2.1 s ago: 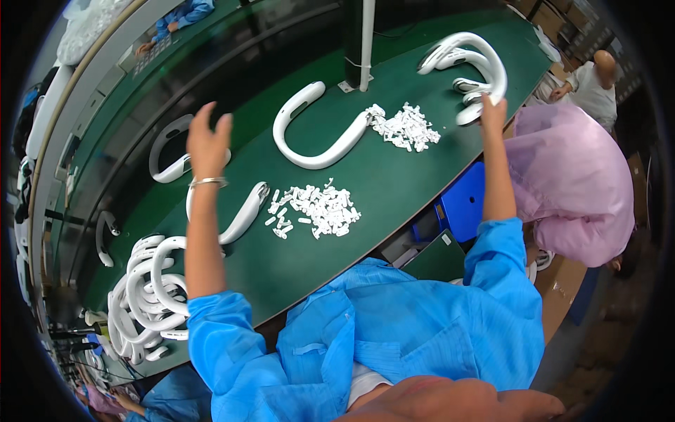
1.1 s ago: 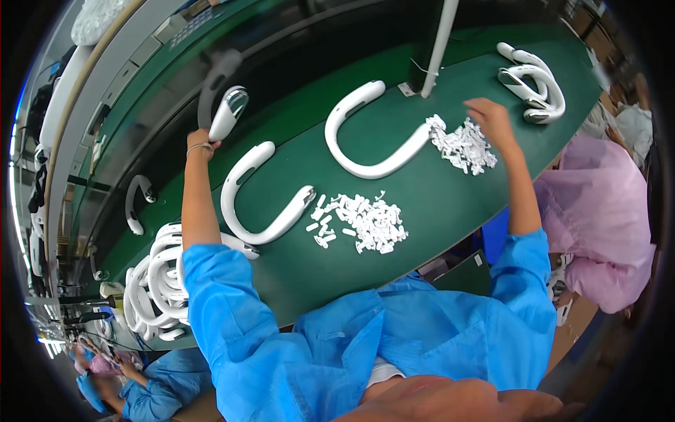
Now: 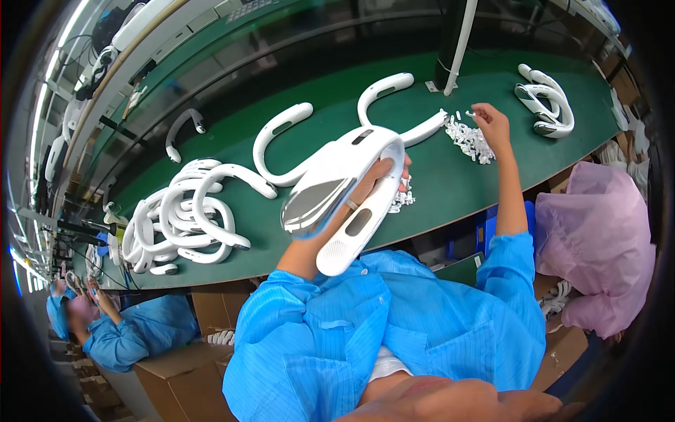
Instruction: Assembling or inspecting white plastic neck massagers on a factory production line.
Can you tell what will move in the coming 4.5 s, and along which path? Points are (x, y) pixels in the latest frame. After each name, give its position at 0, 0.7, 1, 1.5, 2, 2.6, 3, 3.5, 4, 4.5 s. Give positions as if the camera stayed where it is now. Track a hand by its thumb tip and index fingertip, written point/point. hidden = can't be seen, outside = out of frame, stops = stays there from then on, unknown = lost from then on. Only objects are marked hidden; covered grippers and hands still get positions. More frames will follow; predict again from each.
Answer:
white U-shaped neck massager: (386, 143) (393, 150) (386, 156) (385, 158) (379, 157) (372, 153) (349, 163) (360, 170) (355, 152) (376, 157)
small white plastic insert: (471, 114) (415, 142) (401, 153) hidden hidden hidden hidden hidden hidden hidden
small white plastic insert: hidden hidden hidden hidden hidden hidden (407, 175) (393, 173) hidden hidden
left hand: (394, 159)/(403, 156) (402, 148)/(400, 141) (397, 153)/(394, 143) (398, 156)/(396, 146) (394, 160)/(393, 148) (387, 156)/(392, 154) (372, 184)/(368, 169) (379, 181)/(376, 161) (379, 196)/(379, 157) (390, 194)/(385, 165)
right hand: (475, 117)/(474, 113) (420, 149)/(416, 141) (408, 161)/(406, 150) (408, 158)/(407, 148) (403, 157)/(400, 152) (404, 157)/(401, 146) (411, 171)/(412, 167) (405, 174)/(402, 171) (394, 187)/(390, 176) (399, 197)/(400, 184)

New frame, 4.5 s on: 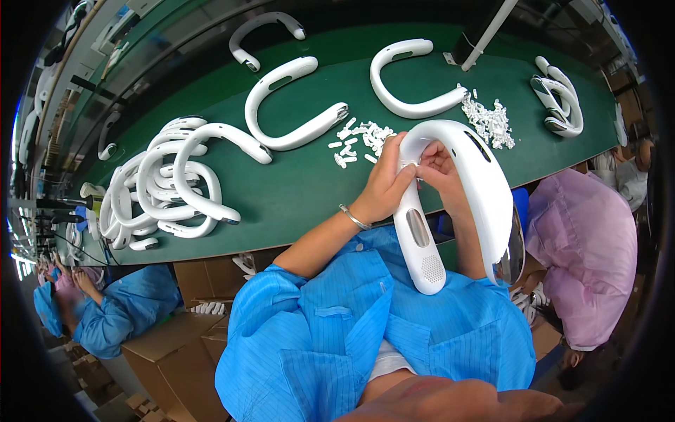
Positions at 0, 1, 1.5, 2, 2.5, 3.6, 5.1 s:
white U-shaped neck massager: (424, 133) (445, 136) (452, 132) (465, 61) (567, 88) (568, 89) hidden
white U-shaped neck massager: (251, 24) (251, 24) (251, 24) (251, 24) (317, 3) (415, 61) (428, 128)
left hand: (412, 170)/(407, 136) (427, 171)/(424, 132) (429, 168)/(430, 131) (430, 101)/(423, 71) (320, 15)/(307, 3) (389, 71)/(402, 80) (422, 134)/(417, 114)
right hand: (418, 173)/(422, 160) (435, 173)/(435, 154) (437, 166)/(431, 149) (472, 158)/(429, 154) (552, 111)/(554, 124) (481, 91)/(479, 85) (426, 136)/(426, 124)

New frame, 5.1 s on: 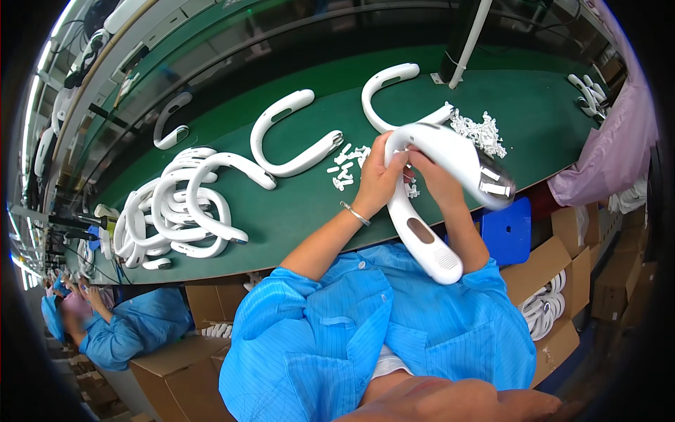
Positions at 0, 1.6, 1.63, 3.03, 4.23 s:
white U-shaped neck massager: (397, 146) (376, 154) (376, 154) (391, 146) (402, 157)
left hand: (406, 153)/(401, 136) (377, 176)/(385, 176) (378, 177)/(385, 176) (398, 187)/(398, 168) (405, 189)/(412, 189)
right hand: (411, 155)/(410, 144) (415, 175)/(415, 172) (416, 173)/(415, 171) (402, 185)/(395, 181) (407, 161)/(410, 140)

